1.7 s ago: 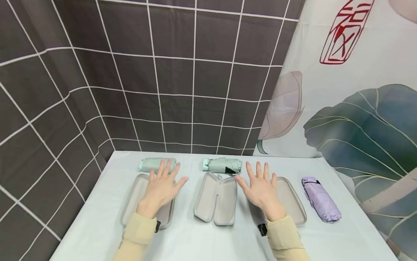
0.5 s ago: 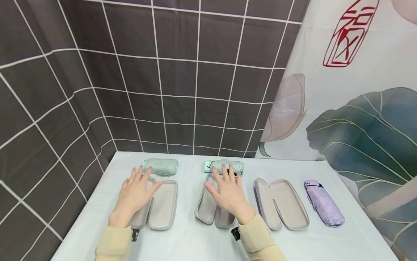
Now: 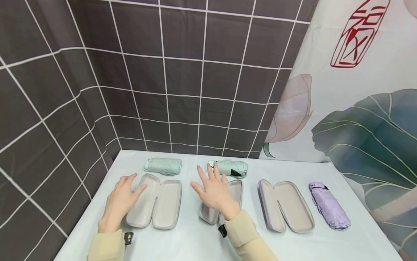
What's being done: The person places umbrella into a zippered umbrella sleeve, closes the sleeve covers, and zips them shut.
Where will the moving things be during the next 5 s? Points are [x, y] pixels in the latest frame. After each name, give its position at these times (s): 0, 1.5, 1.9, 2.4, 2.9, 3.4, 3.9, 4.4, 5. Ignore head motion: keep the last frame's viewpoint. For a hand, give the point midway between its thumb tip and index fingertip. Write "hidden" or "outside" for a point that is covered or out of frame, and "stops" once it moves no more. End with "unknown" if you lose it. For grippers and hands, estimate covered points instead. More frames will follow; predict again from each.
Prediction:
pale green folded umbrella: [163, 166] [161, 166] [162, 168] [167, 168] [171, 166] [173, 172] [170, 192] [170, 207] [169, 209]
left hand: [141, 180] [138, 194] stops
right hand: [197, 176] [160, 168] [162, 169] [167, 168] [172, 164] [175, 167] [175, 183] [175, 199] [172, 201]

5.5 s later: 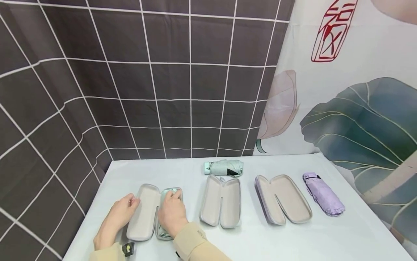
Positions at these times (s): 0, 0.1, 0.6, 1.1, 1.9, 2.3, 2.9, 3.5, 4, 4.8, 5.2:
light green zippered umbrella case: [155, 212] [155, 213] [156, 212] [156, 212] [158, 211] [160, 211] [163, 211] [165, 211] [167, 212] stops
left hand: [137, 205] [138, 204] [137, 204] [139, 203] [149, 192] [155, 196] [169, 195] [177, 197] [177, 200] [179, 201] [175, 203]
right hand: [169, 204] [168, 204] [168, 201] [179, 200] [185, 203] [185, 203] [185, 204] [184, 203] [184, 203] [183, 201] [180, 199]

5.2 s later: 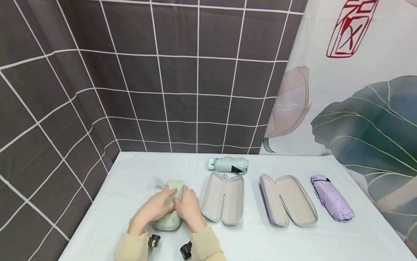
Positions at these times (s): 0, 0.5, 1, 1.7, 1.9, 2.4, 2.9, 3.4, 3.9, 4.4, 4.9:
light green zippered umbrella case: [170, 205] [169, 205] [171, 205] [169, 206] [168, 207] [166, 208] [161, 203] [163, 199] stops
left hand: [177, 197] [160, 195] [161, 198] [162, 200] [158, 204] [150, 212] [138, 213] [137, 210] [138, 206] stops
right hand: [182, 193] [172, 199] [166, 205] [166, 199] [170, 200] [174, 205] [170, 204] [168, 202] [168, 201] [166, 198] [166, 197]

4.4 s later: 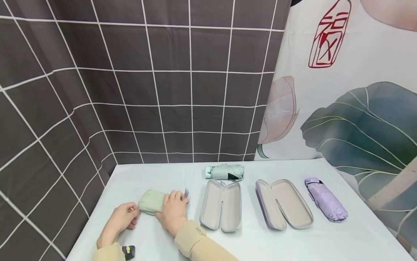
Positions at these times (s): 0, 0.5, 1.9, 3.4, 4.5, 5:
light green zippered umbrella case: [163, 204] [163, 206] [162, 206] [159, 209] [162, 210] [160, 212]
left hand: [139, 214] [139, 215] [149, 216] [153, 227] [148, 220] [145, 219]
right hand: [164, 207] [165, 207] [161, 209] [152, 207] [167, 206] [168, 208]

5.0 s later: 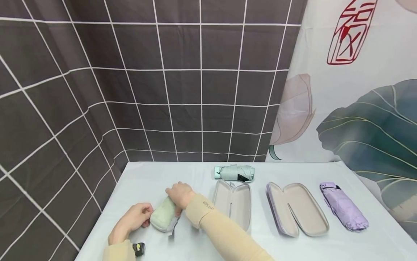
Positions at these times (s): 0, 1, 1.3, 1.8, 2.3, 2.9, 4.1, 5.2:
left hand: [154, 216] [147, 214] [148, 211] [147, 209] [148, 208] [149, 207] [152, 206] [159, 202]
right hand: [176, 207] [172, 210] [172, 211] [174, 211] [175, 211] [175, 210] [170, 215] [169, 211]

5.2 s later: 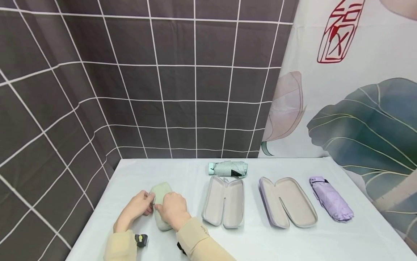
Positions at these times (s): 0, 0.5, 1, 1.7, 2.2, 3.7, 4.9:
left hand: [153, 199] [156, 193] [157, 191] [157, 180] [187, 180] [211, 193] [209, 196]
right hand: [163, 207] [164, 209] [165, 216] [188, 192] [215, 166] [228, 168] [231, 164]

